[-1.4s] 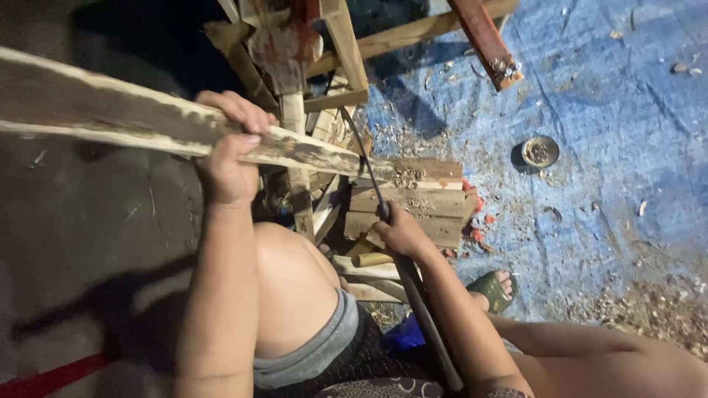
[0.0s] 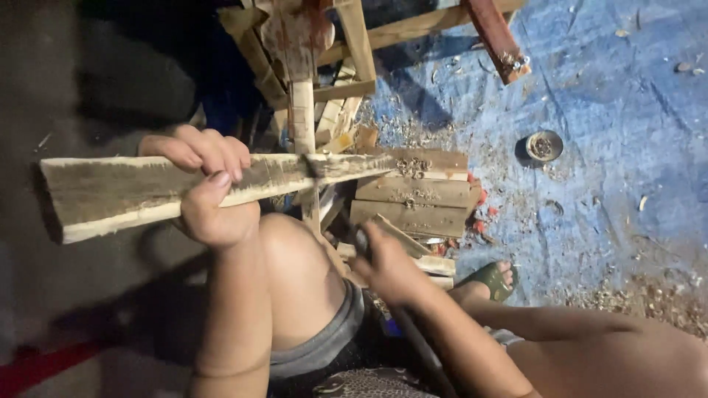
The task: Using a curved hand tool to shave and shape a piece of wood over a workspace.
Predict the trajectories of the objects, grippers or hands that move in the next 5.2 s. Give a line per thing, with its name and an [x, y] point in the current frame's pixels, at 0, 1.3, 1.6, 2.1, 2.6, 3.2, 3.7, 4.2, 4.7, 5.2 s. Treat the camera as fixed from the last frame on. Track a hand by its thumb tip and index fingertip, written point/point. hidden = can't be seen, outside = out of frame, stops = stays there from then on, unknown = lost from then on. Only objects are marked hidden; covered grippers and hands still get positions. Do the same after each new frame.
long wooden slat with dark patches: [232, 180] [241, 187] [236, 187] [215, 187] [217, 177] [234, 175] [244, 180] [292, 92] [388, 77] [315, 164]
curved billhook with long handle: [360, 238] [381, 225] [376, 221] [388, 215] [371, 222] [374, 216] [386, 209] [440, 209] [552, 268] [549, 286]
left hand: [218, 178]/[187, 162] [207, 208]/[174, 181] [205, 205]/[171, 181] [159, 185]/[137, 168] [152, 173]/[134, 159] [176, 186]/[147, 164] [199, 202]/[170, 176] [372, 142]/[368, 102] [379, 142]/[377, 145] [318, 181]/[316, 161]
right hand: [357, 265]/[356, 236] [373, 251]/[369, 227] [372, 244]/[371, 227] [381, 235]/[382, 223] [363, 248]/[369, 232] [367, 241]/[368, 219] [377, 230]/[381, 218] [426, 227]/[429, 219] [541, 317]/[523, 292] [533, 314]/[531, 284]

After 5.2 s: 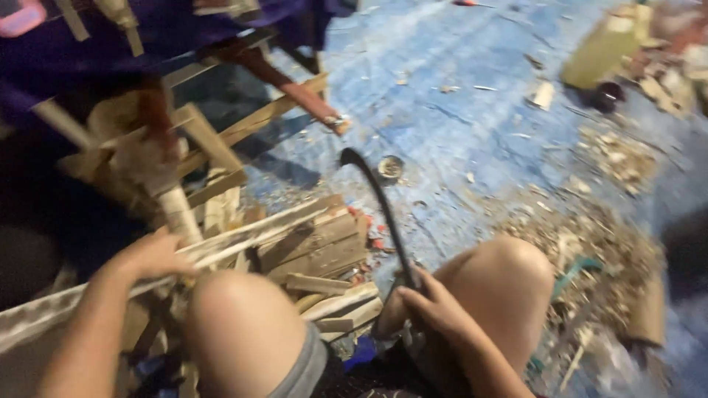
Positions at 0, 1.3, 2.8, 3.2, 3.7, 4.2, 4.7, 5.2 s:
long wooden slat with dark patches: [183, 262] [122, 274] [81, 226] [85, 225] [94, 228] [92, 227] [97, 227] [123, 247]
curved billhook with long handle: [405, 265] [390, 277] [291, 278] [301, 271] stops
left hand: [191, 276]/[184, 259] [58, 292]/[24, 256] [57, 216]/[36, 202] [51, 212]/[35, 199] [46, 218]/[30, 204] [35, 219]/[17, 205] [52, 220]/[29, 197] [108, 250]/[77, 237]
right hand: [402, 293]/[396, 271] [391, 315]/[388, 294] [283, 292]/[290, 288] [299, 285]/[303, 275] [308, 284]/[314, 277] [307, 285]/[312, 277] [303, 284]/[306, 278] [303, 283]/[305, 276]

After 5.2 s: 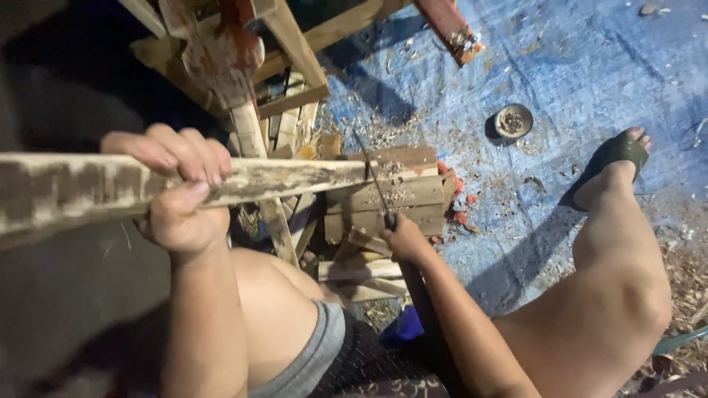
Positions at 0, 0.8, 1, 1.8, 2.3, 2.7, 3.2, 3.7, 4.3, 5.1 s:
long wooden slat with dark patches: [210, 182] [202, 167] [201, 175] [206, 209] [208, 190] [199, 131] [194, 135] [188, 133] [172, 139] [170, 136]
curved billhook with long handle: [389, 221] [365, 226] [367, 237] [398, 229] [391, 232] [367, 245] [371, 233] [359, 233] [376, 230] [366, 230]
left hand: [193, 182]/[158, 161] [196, 180]/[171, 151] [220, 191]/[192, 165] [231, 243]/[232, 240] [223, 223]/[248, 200] [217, 117]/[200, 118] [179, 109]/[167, 116] [153, 110]/[155, 106] [171, 111]/[162, 125] [166, 108]/[151, 119]
right hand: [383, 233]/[387, 226] [359, 247]/[359, 225] [362, 258]/[368, 237] [387, 249]/[396, 236] [383, 248]/[391, 239] [356, 271]/[364, 242] [361, 254]/[366, 240] [352, 257]/[355, 234] [366, 252]/[372, 235] [360, 250]/[366, 232]

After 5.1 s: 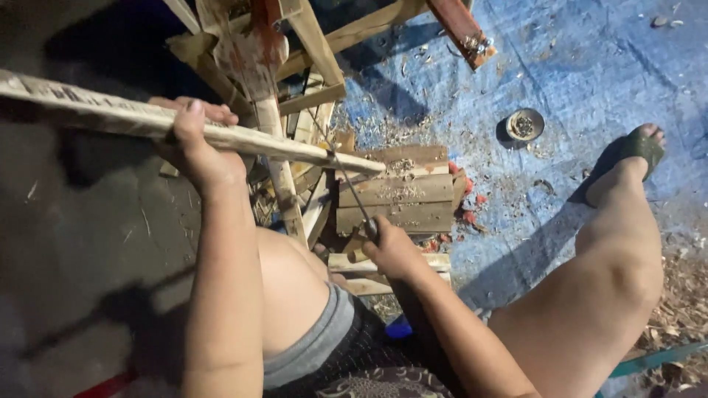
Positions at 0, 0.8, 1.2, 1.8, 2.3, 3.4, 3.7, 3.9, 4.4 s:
curved billhook with long handle: [372, 228] [397, 217] [380, 216] [390, 215] [379, 218] [364, 210] [378, 208] [362, 210] [368, 203]
left hand: [191, 104]/[177, 114] [192, 100]/[177, 114] [184, 104]/[179, 108] [190, 104]/[173, 121] [192, 103]/[179, 122] [170, 95]/[169, 96] [175, 89]/[172, 99] [174, 92]/[169, 93] [174, 94]/[173, 99]
right hand: [366, 246]/[372, 230] [390, 231]/[397, 219] [371, 231]/[377, 220] [382, 231]/[388, 223] [366, 238]/[374, 221] [360, 230]/[363, 218] [372, 223]/[379, 213] [350, 233]/[355, 212] [365, 224]/[365, 210]

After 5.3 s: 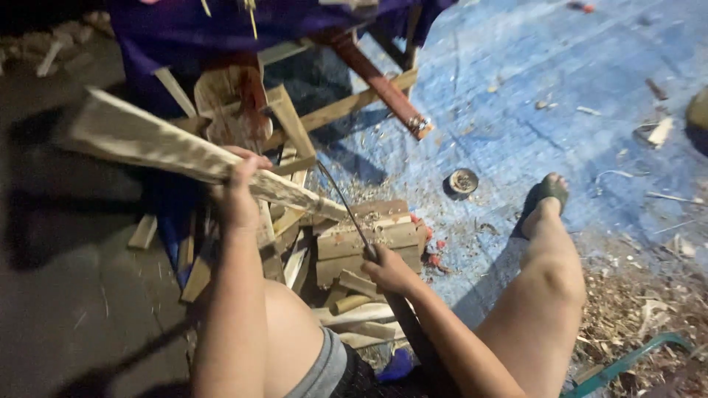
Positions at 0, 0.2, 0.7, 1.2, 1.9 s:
long wooden slat with dark patches: [221, 168] [241, 143] [293, 112] [342, 122] [402, 138]
curved billhook with long handle: [372, 253] [407, 265] [599, 223] [528, 233] [573, 208]
left hand: [253, 159]/[254, 160] [273, 149]/[267, 138] [322, 129]/[319, 121] [358, 180]/[351, 175] [303, 209]/[309, 189]
right hand: [362, 268]/[365, 259] [402, 283]/[398, 274] [579, 279]/[550, 258] [525, 292]/[502, 277] [567, 299]/[538, 277]

